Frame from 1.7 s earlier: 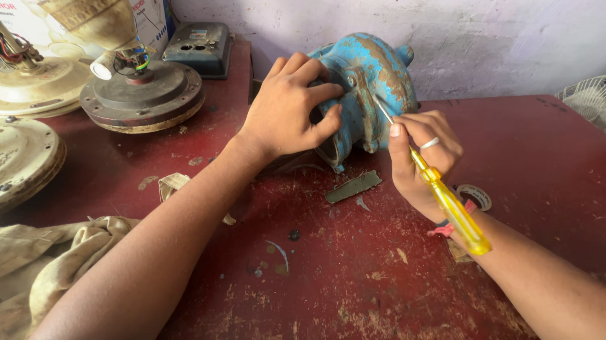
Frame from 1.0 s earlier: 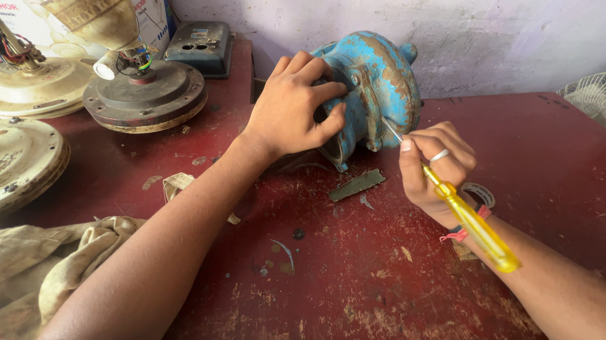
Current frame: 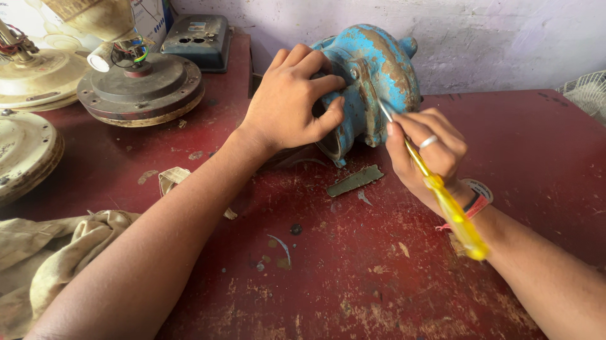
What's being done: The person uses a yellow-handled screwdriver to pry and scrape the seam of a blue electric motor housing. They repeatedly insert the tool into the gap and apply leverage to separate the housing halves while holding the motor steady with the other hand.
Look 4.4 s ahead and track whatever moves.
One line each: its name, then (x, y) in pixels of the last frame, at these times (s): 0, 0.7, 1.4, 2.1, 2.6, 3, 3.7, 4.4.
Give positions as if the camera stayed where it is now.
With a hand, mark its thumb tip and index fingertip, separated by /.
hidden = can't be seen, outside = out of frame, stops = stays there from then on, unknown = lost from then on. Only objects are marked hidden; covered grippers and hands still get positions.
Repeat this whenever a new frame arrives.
yellow-handled screwdriver: (434, 181) (432, 197) (441, 203) outside outside outside (339, 5) (338, 6)
blue motor housing with rotor: (362, 87) (363, 86) (366, 90) (377, 91) stops
left hand: (341, 105)/(339, 85) (342, 104)/(340, 83) (350, 117)/(355, 93) (361, 57)/(365, 60) (369, 48)/(358, 44) (371, 63)/(359, 53) (364, 72)/(360, 62) (369, 68)/(361, 61)
right hand: (393, 120)/(395, 115) (399, 134)/(399, 140) (398, 146)/(411, 161) (355, 160)/(363, 169) (338, 168)/(353, 172) (334, 178)/(343, 177) stops

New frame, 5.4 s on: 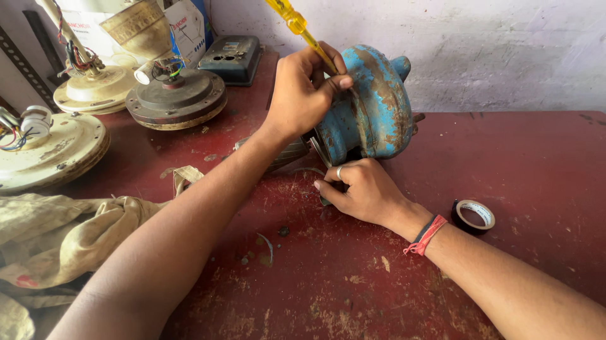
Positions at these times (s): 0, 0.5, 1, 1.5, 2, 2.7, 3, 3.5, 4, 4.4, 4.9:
yellow-handled screwdriver: (301, 29) (307, 25) (304, 31) (312, 31) (339, 33) (328, 29) (326, 29) (336, 29) (331, 28) (348, 37) (339, 27)
left hand: (350, 83)/(340, 78) (348, 74)/(338, 67) (353, 84)/(342, 77) (357, 87)/(347, 80) (363, 90)/(355, 78) (361, 77)/(352, 70) (361, 79)/(351, 72) (365, 82)/(353, 74) (366, 86)/(353, 79) (370, 92)/(359, 85) (369, 91)/(358, 82)
right hand: (319, 184)/(327, 185) (318, 185)/(327, 184) (318, 185)/(327, 185) (319, 184)/(328, 186) (318, 184)/(327, 185) (319, 184)/(329, 187) (319, 184)/(328, 187) (319, 184)/(329, 186) (324, 174)/(334, 179) stops

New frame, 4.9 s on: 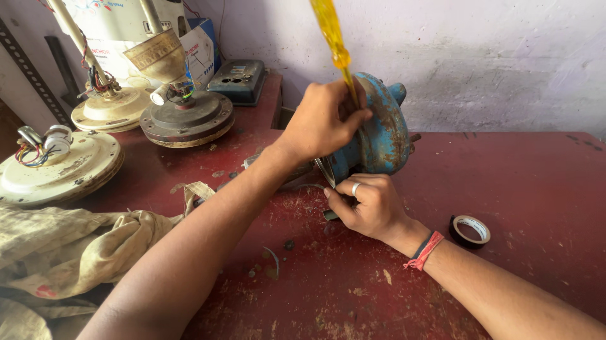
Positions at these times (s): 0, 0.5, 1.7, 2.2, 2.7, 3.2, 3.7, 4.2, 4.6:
yellow-handled screwdriver: (341, 59) (342, 55) (386, 35) (380, 37) (372, 36) (368, 41) (363, 47) (365, 47) (357, 57)
left hand: (369, 115)/(359, 106) (365, 116)/(355, 106) (322, 107)/(328, 92) stops
right hand: (328, 192)/(340, 199) (376, 111)/(377, 117) (366, 92)/(369, 70) (359, 90)/(364, 72) (354, 91)/(364, 74) (355, 95)/(363, 84) (347, 98)/(355, 89) (353, 97)/(359, 80) (355, 102)/(365, 88)

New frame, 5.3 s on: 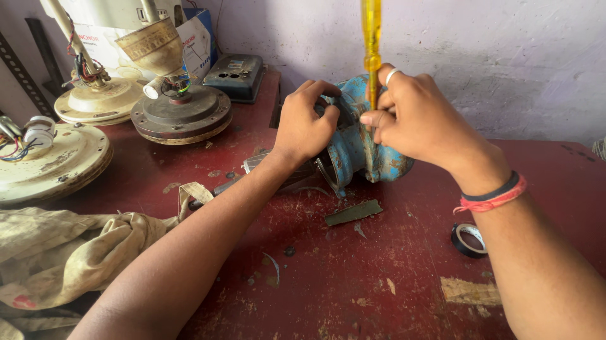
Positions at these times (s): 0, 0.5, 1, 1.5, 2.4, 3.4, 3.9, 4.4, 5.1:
yellow-handled screwdriver: (372, 62) (375, 61) (376, 68) (387, 70) (406, 74) (416, 77) (422, 77) (407, 80) (379, 86)
right hand: (368, 109)/(378, 97) (370, 107)/(378, 96) (373, 110)/(381, 100) (375, 117)/(381, 108) (379, 122)/(387, 115) (383, 121)/(386, 124) (382, 118)/(389, 116) (380, 121)/(385, 118) (375, 132)/(382, 127)

